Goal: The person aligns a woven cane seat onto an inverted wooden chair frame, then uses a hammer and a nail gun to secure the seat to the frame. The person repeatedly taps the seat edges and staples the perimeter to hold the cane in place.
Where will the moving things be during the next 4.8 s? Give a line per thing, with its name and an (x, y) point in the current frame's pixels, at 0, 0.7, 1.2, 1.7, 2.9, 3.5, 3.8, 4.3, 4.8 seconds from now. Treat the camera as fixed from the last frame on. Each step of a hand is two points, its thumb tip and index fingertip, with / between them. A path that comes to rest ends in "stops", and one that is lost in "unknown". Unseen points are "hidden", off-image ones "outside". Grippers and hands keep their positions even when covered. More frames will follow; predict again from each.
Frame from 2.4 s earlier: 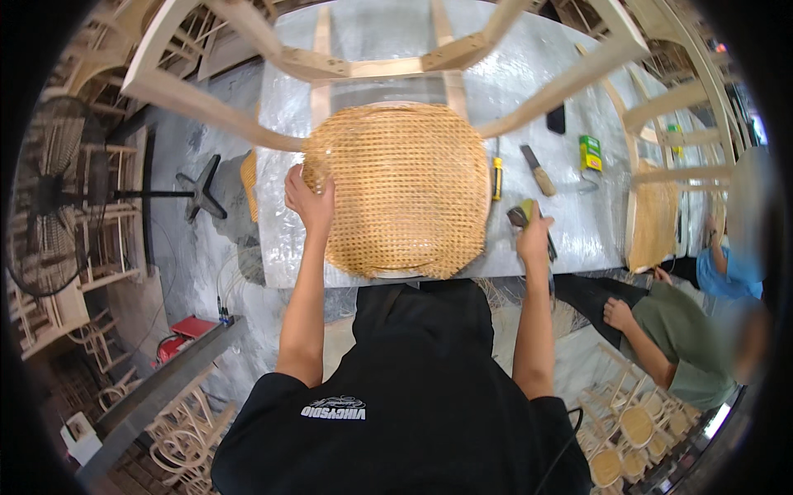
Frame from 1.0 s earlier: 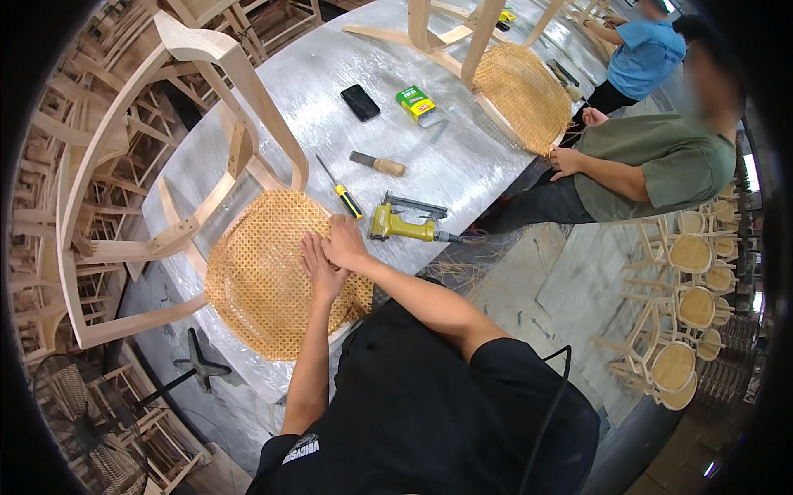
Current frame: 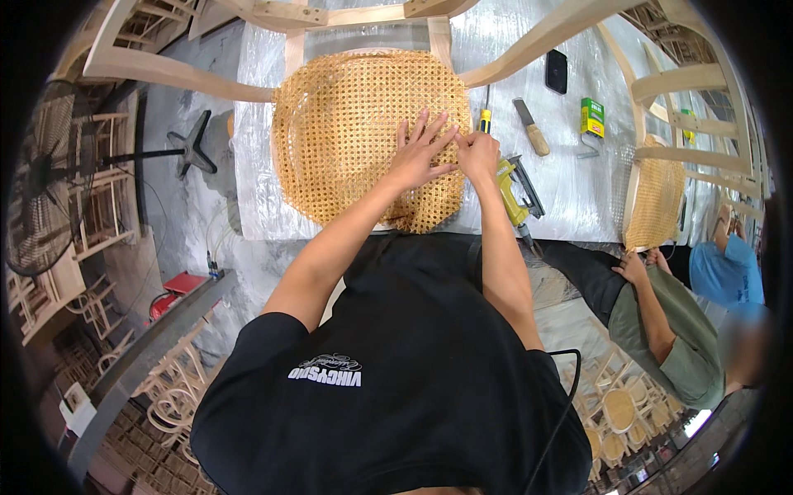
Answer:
right hand: (456, 134)/(464, 144) (459, 136)/(476, 147) (460, 136)/(482, 136) (463, 138)/(480, 133) (462, 138)/(472, 144) (462, 137)/(473, 144) (463, 138)/(473, 148) (462, 141)/(482, 145) (455, 140)/(478, 143)

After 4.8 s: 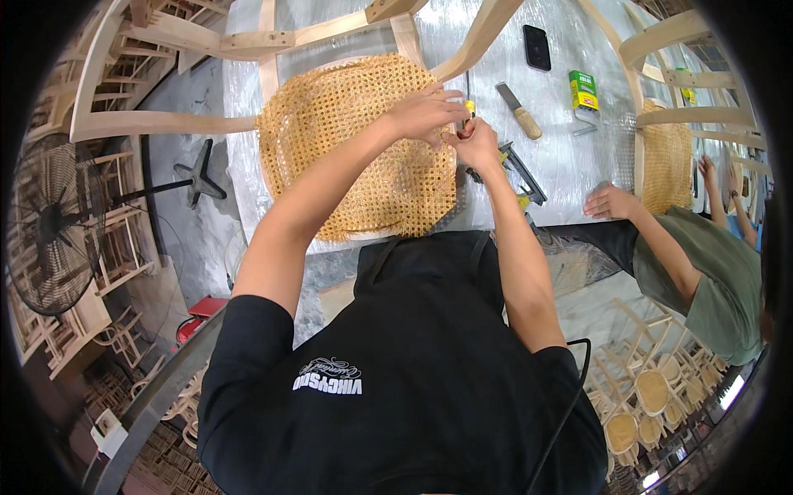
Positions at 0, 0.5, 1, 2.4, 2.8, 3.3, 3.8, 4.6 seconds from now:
wooden-handled putty knife: (519, 111) (519, 111) (519, 111) (467, 146) (457, 144) (455, 138) (459, 154) (454, 154)
left hand: (435, 147)/(469, 118) (432, 147)/(449, 124) (433, 149)/(449, 130) (440, 147)/(456, 128) (446, 145)/(457, 127) (446, 145)/(459, 128) (446, 148)/(467, 133) (442, 147)/(466, 135)
right hand: (442, 136)/(466, 136) (442, 136)/(465, 134) (445, 139)/(459, 135) (467, 158)/(478, 152) (461, 151)/(466, 154) (459, 144)/(461, 147) (458, 160)/(469, 160) (459, 158)/(464, 164)

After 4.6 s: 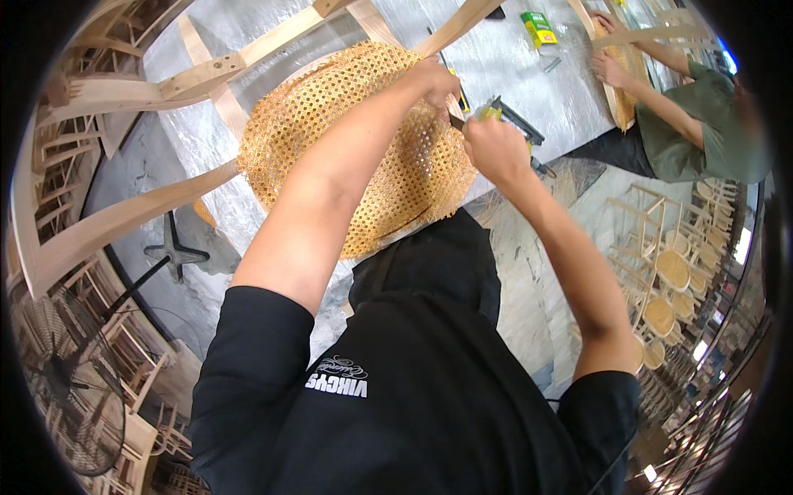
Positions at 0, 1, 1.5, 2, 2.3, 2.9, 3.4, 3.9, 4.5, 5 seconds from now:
wooden-handled putty knife: (466, 127) (462, 131) (467, 139) (464, 111) (467, 112) (446, 102) (456, 98) (442, 88) (481, 155) (483, 145)
left hand: (439, 122)/(454, 104) (440, 125)/(452, 109) (290, 168)/(263, 158) (282, 173)/(271, 181) (284, 173)/(271, 181) (285, 181)/(273, 188) (284, 174)/(271, 183) (283, 173)/(271, 179) stops
right hand: (474, 130)/(479, 134) (466, 143)/(466, 147) (464, 143)/(477, 147) (463, 120)/(479, 116) (465, 120)/(480, 114) (447, 101)/(453, 104) (456, 103)/(471, 103) (441, 88)/(452, 82) (478, 160)/(488, 153) (476, 148)/(489, 147)

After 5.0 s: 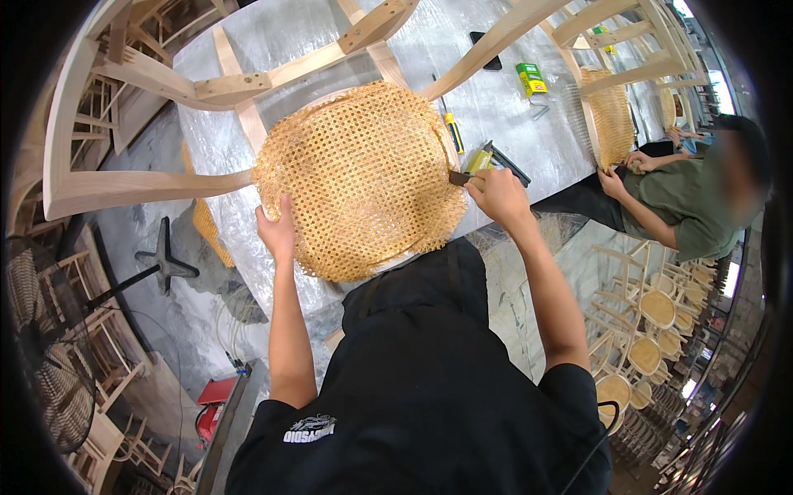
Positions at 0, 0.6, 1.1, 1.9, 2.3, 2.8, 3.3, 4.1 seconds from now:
wooden-handled putty knife: (472, 182) (464, 192) (460, 182) (460, 180) (468, 189) (452, 177) (454, 180) (459, 162)
right hand: (466, 185)/(478, 185) (462, 196)/(471, 203) (455, 188)/(471, 193) (454, 184)/(468, 189) (464, 199)/(477, 196) (456, 185)/(461, 190) (452, 189)/(455, 195) (459, 172)/(470, 168)

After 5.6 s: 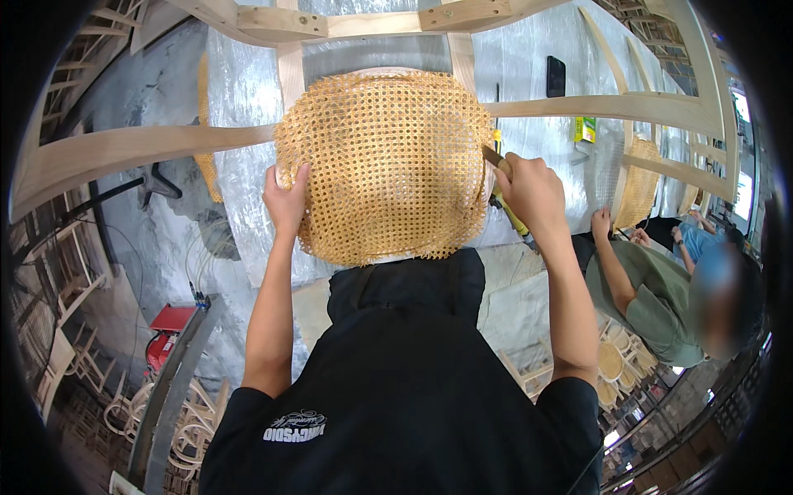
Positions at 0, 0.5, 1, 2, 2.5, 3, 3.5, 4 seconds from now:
yellow-green pneumatic staple gun: (508, 210) (508, 210) (508, 210) (508, 210) (515, 197) (528, 199) (520, 175) (509, 165)
wooden-handled putty knife: (501, 162) (493, 163) (507, 173) (544, 169) (546, 189) stops
left hand: (306, 163)/(291, 163) (306, 164)/(291, 163) (307, 159)/(291, 157) (456, 192)/(470, 167) (448, 190)/(460, 162) (316, 162)/(282, 169) (317, 164)/(288, 168) (320, 166)/(291, 170)
right hand: (497, 174)/(510, 174) (495, 172)/(502, 175) (503, 177)/(514, 172) (535, 182)/(547, 168) (503, 202)/(518, 189) (512, 198)/(524, 181) (523, 177)/(508, 151) (519, 168)/(496, 143)

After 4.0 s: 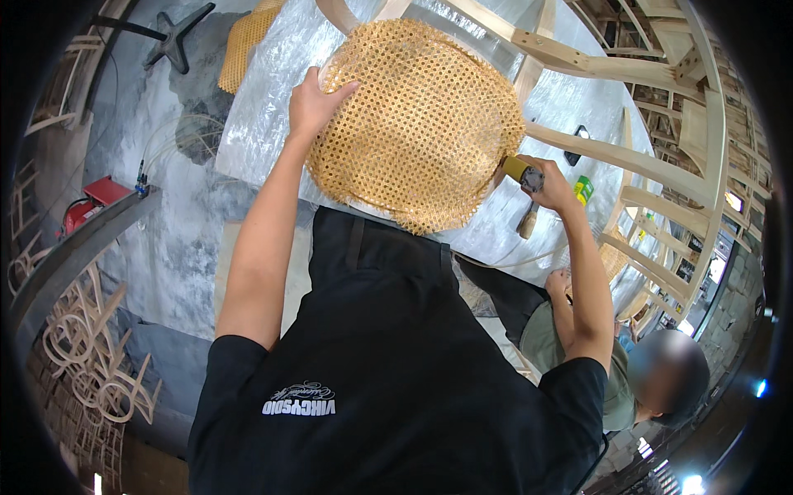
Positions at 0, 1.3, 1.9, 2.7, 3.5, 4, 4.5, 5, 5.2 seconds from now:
yellow-green pneumatic staple gun: (523, 173) (526, 177) (514, 180) (513, 192) (507, 194) (503, 197) (502, 201) (515, 211) (510, 211)
right hand: (523, 186)/(514, 156) (525, 187)/(515, 163) (515, 190)/(505, 168) (513, 204)/(505, 178) (505, 204)/(501, 180) (498, 206)/(497, 185) (495, 214)/(495, 191) (504, 224)/(505, 199) (502, 223)/(501, 197)

